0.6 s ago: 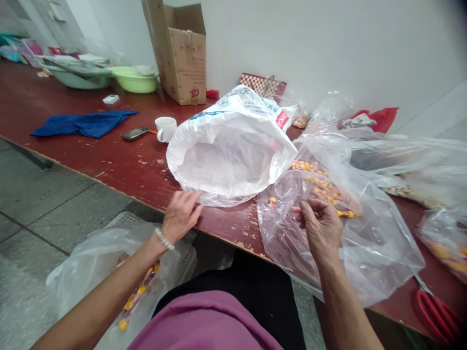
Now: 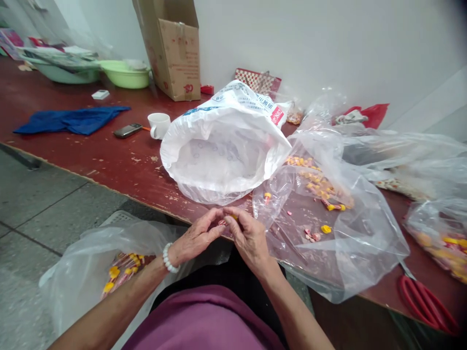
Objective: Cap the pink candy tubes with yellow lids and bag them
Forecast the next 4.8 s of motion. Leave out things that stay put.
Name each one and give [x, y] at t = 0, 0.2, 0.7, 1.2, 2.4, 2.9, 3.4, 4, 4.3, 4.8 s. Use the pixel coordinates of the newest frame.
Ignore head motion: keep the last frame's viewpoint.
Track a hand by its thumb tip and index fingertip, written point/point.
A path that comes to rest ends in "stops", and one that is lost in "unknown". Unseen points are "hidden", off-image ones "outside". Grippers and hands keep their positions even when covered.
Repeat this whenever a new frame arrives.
pink candy tube with yellow lid: [228, 217] [225, 219] [219, 208] [218, 179] [222, 214] hidden hidden hidden hidden hidden
pink candy tube with yellow lid: [267, 197] [267, 197] [267, 197] [265, 195] [230, 218] hidden hidden hidden hidden hidden
pink candy tube with yellow lid: hidden hidden hidden hidden hidden hidden hidden [292, 201] [284, 200] [243, 238]
left hand: [226, 225]/[232, 219] [226, 223]/[230, 224] [222, 213]/[224, 207] [215, 180]/[220, 179] [240, 223]/[240, 210] unknown
right hand: [230, 217]/[227, 207] [222, 239]/[231, 213] [266, 216]/[271, 203] [265, 198]/[265, 197] [234, 235]/[243, 210] [323, 199]/[331, 193] [302, 192]/[305, 190] [292, 200]/[292, 200] [290, 199]/[276, 203] [270, 214]/[266, 198]

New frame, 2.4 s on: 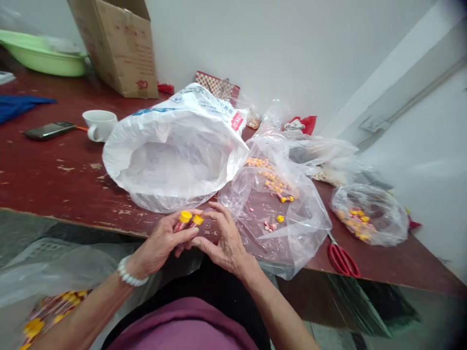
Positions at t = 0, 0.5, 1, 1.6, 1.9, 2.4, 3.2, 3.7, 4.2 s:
pink candy tube with yellow lid: hidden hidden hidden [254, 199] [244, 199] [208, 242] [202, 221] [204, 192] [192, 150]
right hand: [197, 241]/[204, 214] [279, 194]/[284, 189] [263, 190]/[265, 188] [254, 198]/[255, 198] [249, 198]/[239, 203] [230, 214]/[227, 199] [201, 240]/[207, 207] [228, 220]/[239, 192] [266, 215]/[263, 209]

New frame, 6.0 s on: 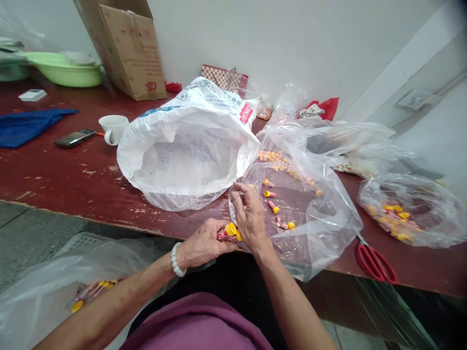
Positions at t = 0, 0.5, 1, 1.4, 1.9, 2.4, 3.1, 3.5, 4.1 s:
pink candy tube with yellow lid: [226, 232] [187, 243] hidden hidden hidden hidden hidden hidden hidden
pink candy tube with yellow lid: [235, 237] [197, 246] hidden hidden hidden hidden hidden hidden hidden
pink candy tube with yellow lid: [274, 207] [274, 207] [270, 209] [271, 204] [266, 213] [229, 218] [234, 243] [215, 170] [200, 171]
left hand: [241, 247]/[239, 242] [200, 257]/[197, 252] unknown
right hand: [238, 193]/[236, 184] [263, 198]/[259, 193] [264, 208]/[268, 206] [265, 202]/[270, 201] [266, 215]/[269, 209] [232, 222]/[229, 211] [236, 201]/[234, 189] [269, 196]/[265, 189] [266, 187]/[266, 189]

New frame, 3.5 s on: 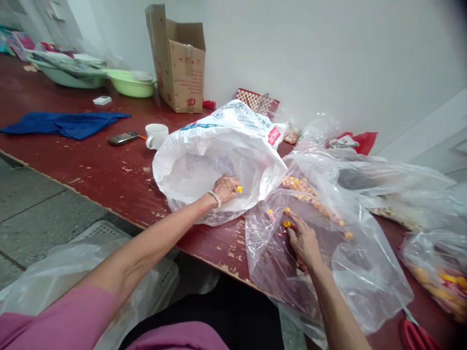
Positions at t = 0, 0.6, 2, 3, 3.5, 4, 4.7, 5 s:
pink candy tube with yellow lid: [238, 189] [224, 188] [176, 273] [128, 290] [127, 292] [114, 300] [191, 302] [177, 290]
pink candy tube with yellow lid: [289, 225] [290, 224] [190, 282] [148, 283] [147, 290] [139, 286] [206, 305] [195, 290]
left hand: [232, 191]/[239, 193] [231, 196]/[234, 190] [185, 297]/[195, 274] [145, 273]/[158, 271] [150, 275]/[156, 277] [136, 267]/[140, 286] [201, 345]/[201, 316] [190, 311]/[188, 311]
right hand: [290, 228]/[287, 219] [291, 220]/[290, 220] [306, 222]/[301, 219] [264, 214]/[270, 217] [274, 225]/[274, 224] [275, 225]/[278, 222] [208, 246]/[205, 232] [216, 257]/[212, 243]

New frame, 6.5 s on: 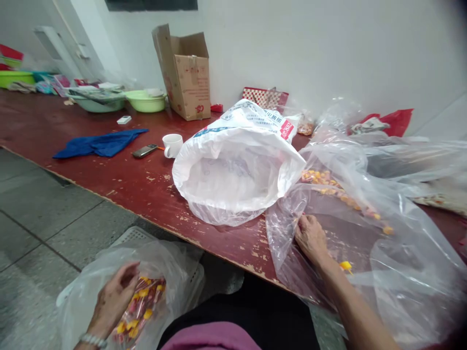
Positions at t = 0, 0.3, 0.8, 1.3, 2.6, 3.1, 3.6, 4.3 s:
pink candy tube with yellow lid: [298, 222] [300, 218] [309, 219] [323, 219] [270, 252] [269, 253] [263, 251] [265, 252]
pink candy tube with yellow lid: [316, 238] [316, 238] [316, 238] [316, 238] [316, 238] [316, 238] [316, 238] [285, 241]
left hand: [141, 274]/[139, 266] [203, 184]/[212, 178] [209, 177]/[214, 174] [245, 208]/[242, 198] [279, 261]/[277, 251] [282, 277]/[286, 257] [273, 244]/[272, 237] [283, 262]/[278, 254]
right hand: [297, 222]/[295, 221] [298, 217]/[299, 220] [304, 218]/[303, 213] [312, 215]/[316, 213] [257, 270]/[269, 237] [276, 250]/[275, 242] [292, 252]/[287, 244] [289, 244]/[287, 238]

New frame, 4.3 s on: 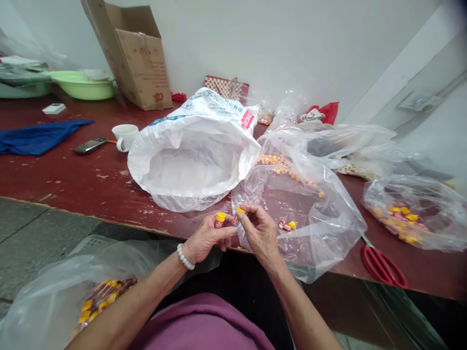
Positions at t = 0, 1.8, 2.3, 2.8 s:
white woven sack: [194, 152] [194, 152] [201, 149] [208, 156]
left hand: [238, 228]/[236, 224] [122, 207]/[99, 193] [146, 150]/[145, 145] unknown
right hand: [241, 212]/[241, 209] [233, 155]/[238, 140] [218, 119]/[221, 116] [195, 95]/[203, 93]

